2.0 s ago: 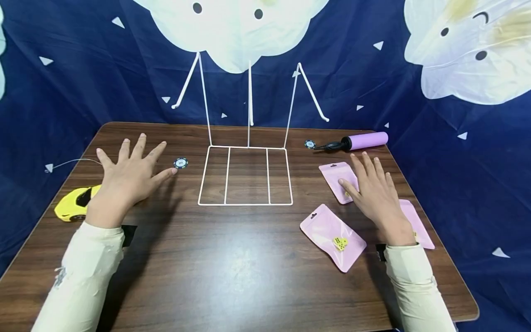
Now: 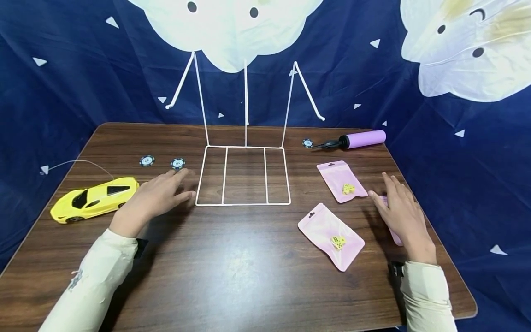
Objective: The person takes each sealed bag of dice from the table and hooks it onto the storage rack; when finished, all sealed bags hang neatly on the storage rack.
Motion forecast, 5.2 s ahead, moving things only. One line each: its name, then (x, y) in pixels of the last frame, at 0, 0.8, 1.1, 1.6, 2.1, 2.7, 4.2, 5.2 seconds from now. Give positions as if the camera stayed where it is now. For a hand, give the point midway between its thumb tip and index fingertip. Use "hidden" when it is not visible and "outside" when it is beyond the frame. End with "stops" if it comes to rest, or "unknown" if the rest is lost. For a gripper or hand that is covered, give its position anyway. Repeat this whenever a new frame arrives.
left hand: (186, 183) (193, 200) (192, 203) stops
right hand: (373, 181) (385, 185) (391, 191) (399, 203) (411, 212) (419, 221) (419, 221) (422, 216)

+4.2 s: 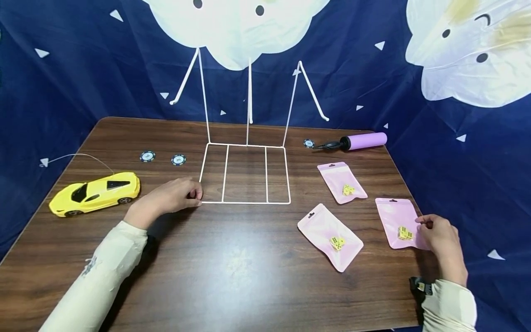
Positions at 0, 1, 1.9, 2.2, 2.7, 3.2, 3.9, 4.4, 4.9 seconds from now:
pink sealed bag of yellow dice: (401, 223) (402, 219) (405, 210) (408, 205) (406, 195) (398, 189) (388, 180) (379, 180) (374, 178)
right hand: (418, 224) (421, 219) (425, 211) (427, 205) (427, 197) (416, 192) (407, 183) (399, 181) (392, 179)

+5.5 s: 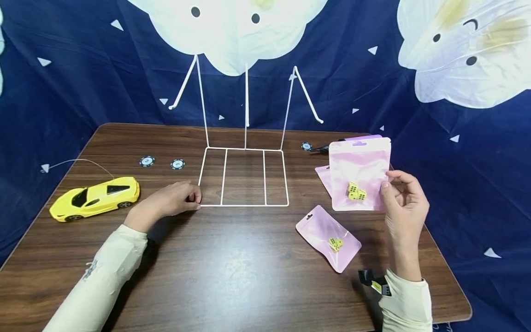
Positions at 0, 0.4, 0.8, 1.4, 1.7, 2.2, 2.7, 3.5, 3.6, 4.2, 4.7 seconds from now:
pink sealed bag of yellow dice: (359, 175) (354, 173) (347, 172) (337, 168) (328, 169) (315, 169) (300, 170) (287, 171) (283, 171) (272, 171) (261, 168)
left hand: (190, 207) (190, 207) (190, 207) (190, 207) (190, 207) (190, 207) (190, 207) (189, 208) (189, 208) (182, 202) (162, 192)
right hand: (380, 177) (374, 176) (366, 175) (355, 172) (347, 172) (335, 174) (321, 173) (309, 172) (306, 172) (294, 172) (284, 168)

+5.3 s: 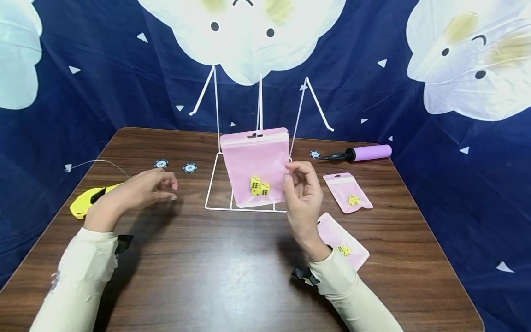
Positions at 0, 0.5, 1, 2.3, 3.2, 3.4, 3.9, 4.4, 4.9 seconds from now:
pink sealed bag of yellow dice: (256, 168) (243, 164) (224, 157) (197, 151) (203, 131) stops
left hand: (166, 194) (162, 193) (160, 194) (160, 198) (165, 193) (168, 192) (170, 193) (178, 185) (180, 187)
right hand: (277, 170) (266, 167) (249, 161) (219, 152) (262, 166) (286, 171) (314, 184) (324, 183) (337, 196)

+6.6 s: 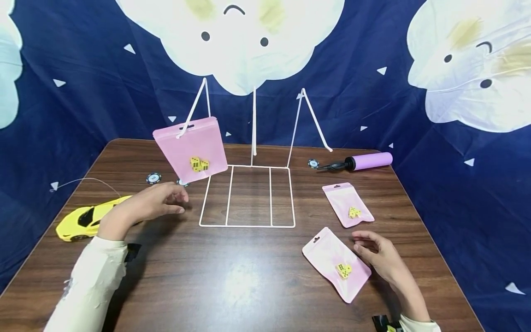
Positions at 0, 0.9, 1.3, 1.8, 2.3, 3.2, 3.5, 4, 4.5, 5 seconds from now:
pink sealed bag of yellow dice: (337, 264) (337, 264) (337, 264) (337, 264) (337, 264) (337, 266) (338, 266) (338, 260) (344, 238) (367, 219)
left hand: (177, 208) (184, 216) (187, 217) (190, 220) (191, 223) stops
right hand: (348, 243) (344, 247) (342, 248) (340, 249) (340, 251) (340, 250) (342, 249) (345, 246) (358, 228) (384, 216)

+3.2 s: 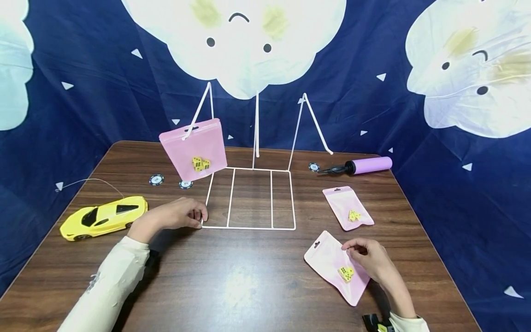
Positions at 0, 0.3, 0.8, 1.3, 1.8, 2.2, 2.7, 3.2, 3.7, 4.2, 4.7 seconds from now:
pink sealed bag of yellow dice: (338, 267) (338, 266) (339, 260) (344, 238) (367, 218) (377, 209) (376, 202) (372, 200) (357, 197) (339, 197) (323, 197)
right hand: (340, 253) (342, 251) (345, 248) (358, 231) (383, 218) (395, 212) (391, 205) (388, 202) (373, 198) (357, 197) (341, 197)

